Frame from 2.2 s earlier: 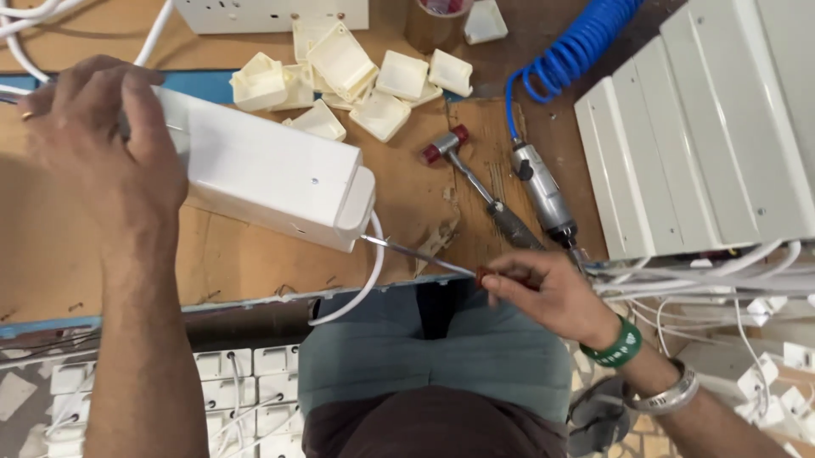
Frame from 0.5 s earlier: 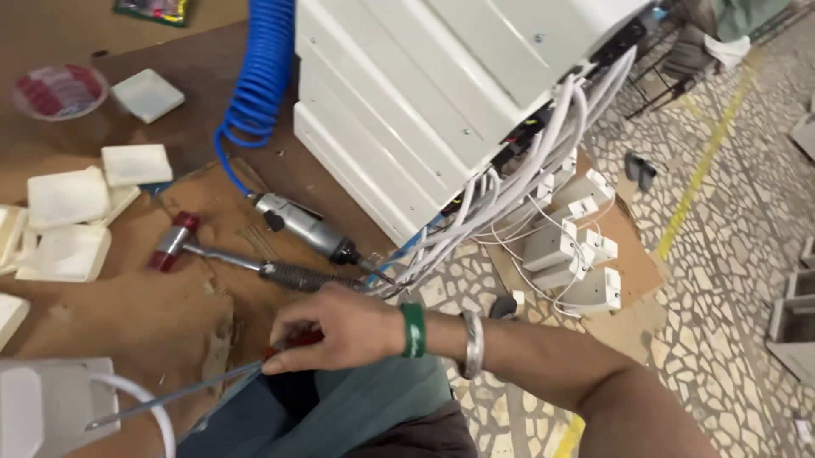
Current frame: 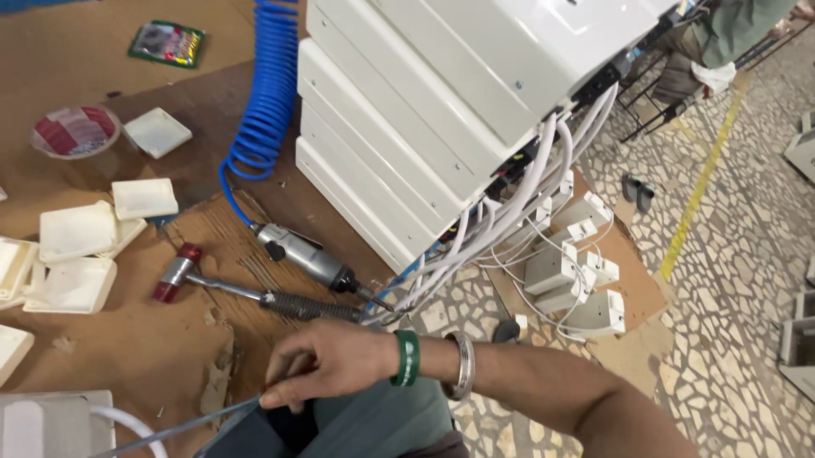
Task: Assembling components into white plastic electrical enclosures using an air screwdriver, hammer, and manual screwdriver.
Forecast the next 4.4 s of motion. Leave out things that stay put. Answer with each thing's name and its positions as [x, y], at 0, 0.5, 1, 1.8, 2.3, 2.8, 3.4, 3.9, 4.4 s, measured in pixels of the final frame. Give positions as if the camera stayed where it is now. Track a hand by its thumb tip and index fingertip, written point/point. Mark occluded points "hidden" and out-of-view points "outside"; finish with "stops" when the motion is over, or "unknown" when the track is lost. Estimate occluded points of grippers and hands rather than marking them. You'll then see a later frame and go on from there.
red-handled manual screwdriver: [216, 416] [243, 398] [282, 338] [268, 324] [243, 326] [268, 325] [251, 335] [260, 331] [263, 324]
right hand: [276, 405]/[279, 388] [293, 396]/[290, 381] [328, 346]/[316, 318] [309, 322]/[298, 296] [296, 328]/[275, 297] [312, 326]/[313, 313] [298, 326]/[287, 327] [303, 333]/[303, 314] [312, 321]/[310, 303]

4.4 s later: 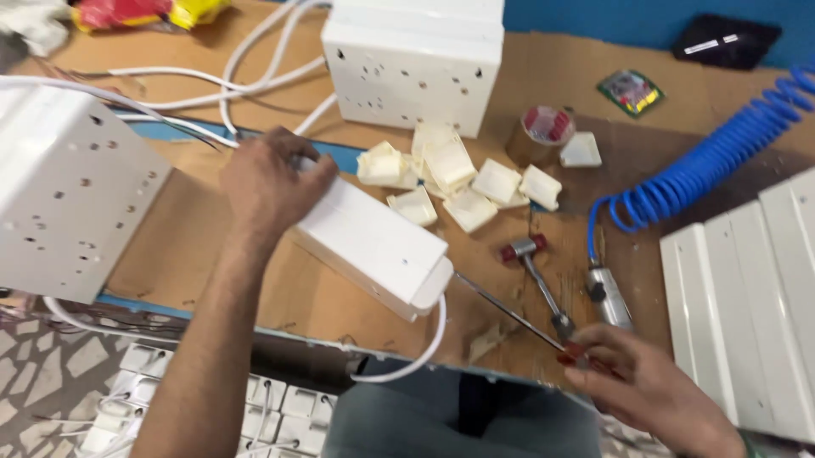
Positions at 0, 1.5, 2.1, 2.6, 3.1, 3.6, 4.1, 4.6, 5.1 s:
right hand: [580, 371]/[580, 355] [588, 353]/[581, 372] [587, 356]/[577, 373] [590, 348]/[592, 379] [582, 350]/[571, 356] [588, 358]/[578, 348] [577, 358]/[579, 330] [562, 361]/[565, 327] [572, 330]/[554, 343]

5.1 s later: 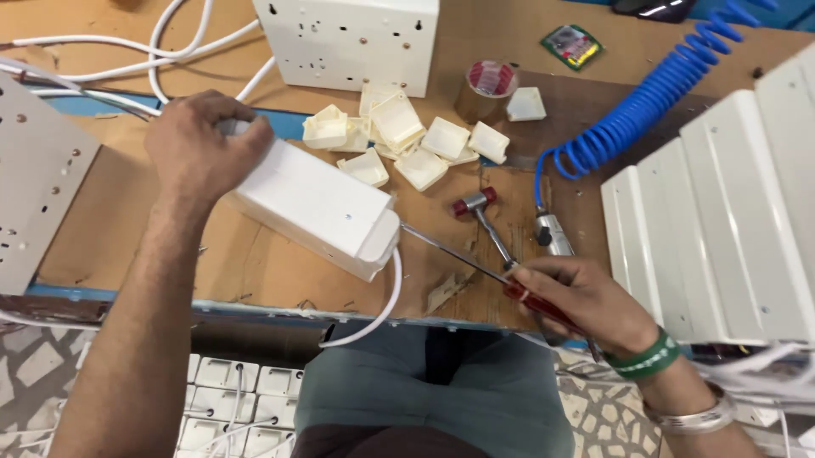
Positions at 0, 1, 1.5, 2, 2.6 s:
white oblong electrical enclosure with cable: [308, 198] [306, 200] [293, 189] [291, 189] [553, 344]
red-handled manual screwdriver: [494, 275] [520, 229] stops
left hand: [263, 125]/[248, 117] [250, 114]/[238, 108] [220, 117]/[217, 109] [191, 144]/[215, 124] [502, 293]/[491, 210]
right hand: [527, 274]/[512, 289] [381, 235]/[391, 219] [359, 274]/[404, 211] [357, 275]/[395, 207] outside/[652, 403]

